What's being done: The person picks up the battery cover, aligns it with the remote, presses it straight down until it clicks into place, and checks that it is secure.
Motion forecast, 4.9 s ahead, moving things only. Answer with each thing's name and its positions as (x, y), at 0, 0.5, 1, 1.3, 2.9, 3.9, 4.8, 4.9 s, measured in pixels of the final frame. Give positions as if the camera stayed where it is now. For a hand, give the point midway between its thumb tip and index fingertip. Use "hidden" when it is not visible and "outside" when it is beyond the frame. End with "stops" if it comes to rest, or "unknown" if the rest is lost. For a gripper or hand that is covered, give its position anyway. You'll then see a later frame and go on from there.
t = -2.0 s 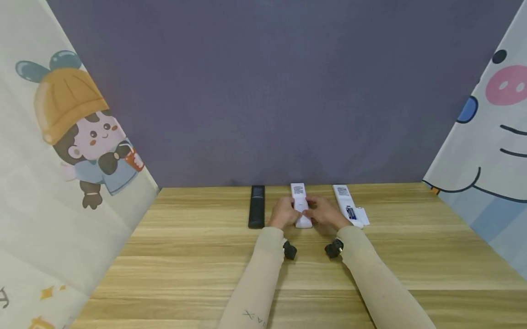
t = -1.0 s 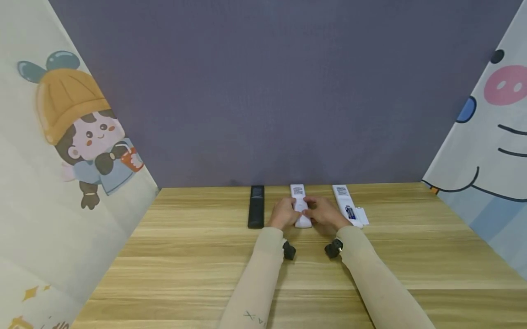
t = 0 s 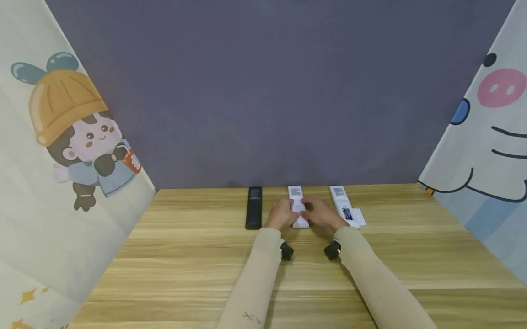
left hand: (299, 209) (297, 209) (298, 208) (304, 199) unknown
right hand: (304, 208) (303, 207) (306, 209) (322, 199) (364, 214) stops

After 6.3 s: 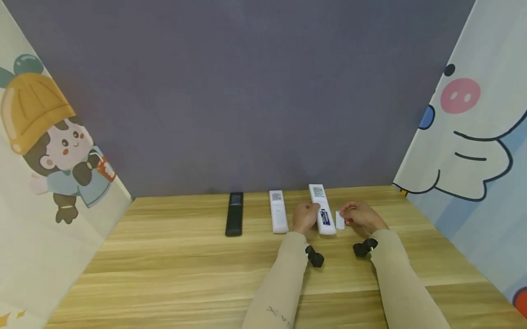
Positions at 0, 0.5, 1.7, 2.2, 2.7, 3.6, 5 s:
white battery cover: (340, 220) (340, 218) (338, 206) (334, 209) (330, 212) (328, 215) (327, 215)
right hand: (345, 216) (344, 213) (345, 198) (341, 202) (339, 206) (337, 209) (334, 209)

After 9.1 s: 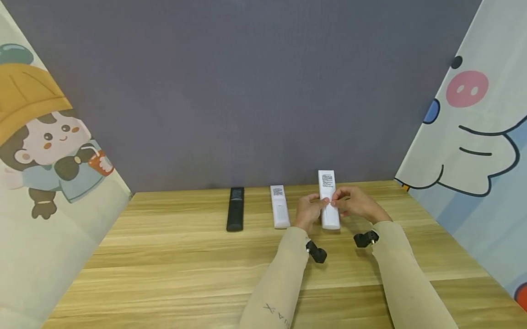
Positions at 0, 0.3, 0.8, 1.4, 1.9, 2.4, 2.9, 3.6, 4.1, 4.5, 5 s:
left hand: (330, 198) (330, 198) (331, 198) (330, 198) (331, 200) (329, 204) (328, 206) stops

